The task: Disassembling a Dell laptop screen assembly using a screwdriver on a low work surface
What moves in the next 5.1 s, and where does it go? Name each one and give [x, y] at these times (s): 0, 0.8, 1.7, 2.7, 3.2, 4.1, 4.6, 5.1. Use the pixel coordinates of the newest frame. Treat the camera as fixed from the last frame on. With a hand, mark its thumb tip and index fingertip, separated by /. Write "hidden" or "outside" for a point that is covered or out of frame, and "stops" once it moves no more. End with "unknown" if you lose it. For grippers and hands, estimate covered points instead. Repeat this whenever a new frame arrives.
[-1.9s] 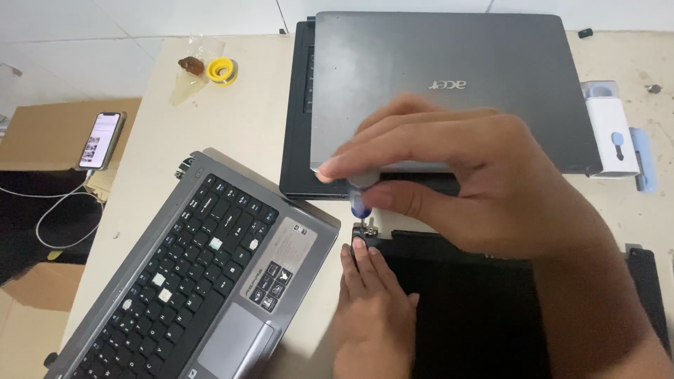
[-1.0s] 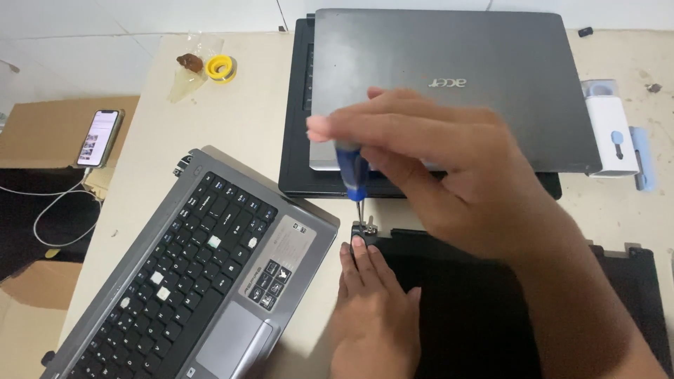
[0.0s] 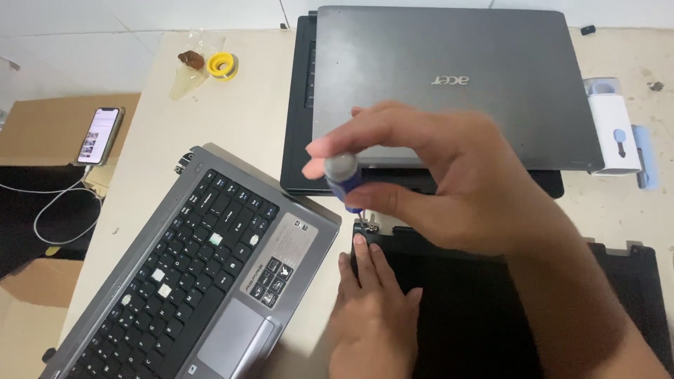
blue-handled screwdriver: [349, 192] [364, 196] [357, 192] [359, 181] [358, 188] [343, 192] [358, 187] [365, 191]
left hand: [417, 293]/[370, 247] [415, 278]/[360, 246] [417, 282]/[379, 253] [419, 282]/[372, 252] [418, 282]/[376, 258] [424, 297]/[366, 245] [404, 290]/[369, 241] [422, 289]/[368, 243]
right hand: [344, 199]/[324, 152] [337, 194]/[348, 169] [335, 182]/[323, 153] [334, 209]/[326, 160] [340, 181]/[324, 150] [347, 177]/[312, 157] [320, 197]/[329, 164] [348, 193]/[343, 160]

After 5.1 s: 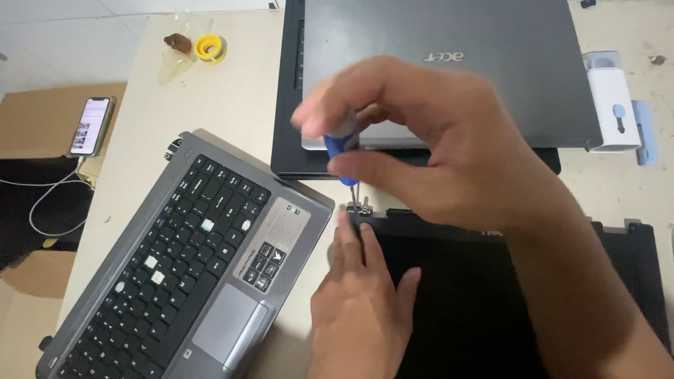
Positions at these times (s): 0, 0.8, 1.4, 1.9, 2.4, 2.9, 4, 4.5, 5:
blue-handled screwdriver: [345, 164] [345, 149] [352, 152] [349, 153] [373, 142] [462, 111] [383, 194] stops
black Dell laptop screen assembly: [503, 307] [503, 307] [503, 307] [503, 307] [503, 307] [503, 307] [499, 303] [502, 301] [509, 287]
left hand: [415, 271]/[361, 226] [408, 278]/[373, 230] [415, 278]/[377, 233] [414, 275]/[377, 233] [415, 276]/[377, 236] [419, 277]/[380, 241] [416, 269]/[384, 247] [377, 247]/[341, 241] [363, 253]/[325, 252]
right hand: [328, 166]/[320, 130] [347, 129]/[314, 87] [346, 128]/[325, 97] [354, 125]/[323, 100] [409, 104]/[402, 94] [446, 40]/[418, 32] [385, 210]/[379, 217] [390, 226]/[361, 209] [397, 222]/[368, 207]

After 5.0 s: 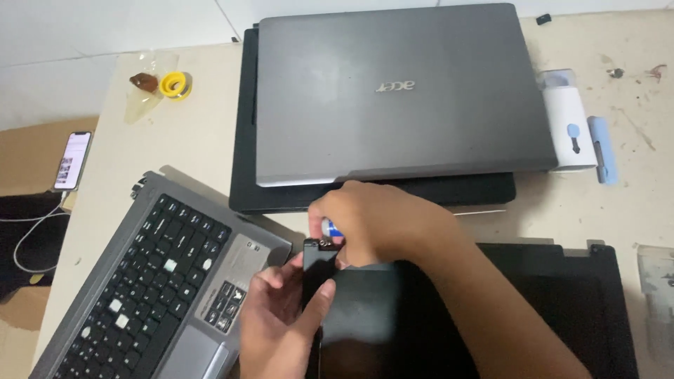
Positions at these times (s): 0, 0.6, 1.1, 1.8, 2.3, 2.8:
blue-handled screwdriver: [334, 228] [331, 227] [332, 231] [359, 262] [430, 258] outside
black Dell laptop screen assembly: [463, 324] [462, 315] [460, 318] [451, 334] outside outside
left hand: [324, 289]/[286, 290] [318, 293]/[279, 299] [331, 296]/[289, 297] [382, 289]/[335, 257] unknown
right hand: [349, 260]/[323, 244] [343, 263]/[323, 237] [345, 264]/[321, 238] [358, 294]/[336, 275] [405, 288]/[394, 251] outside

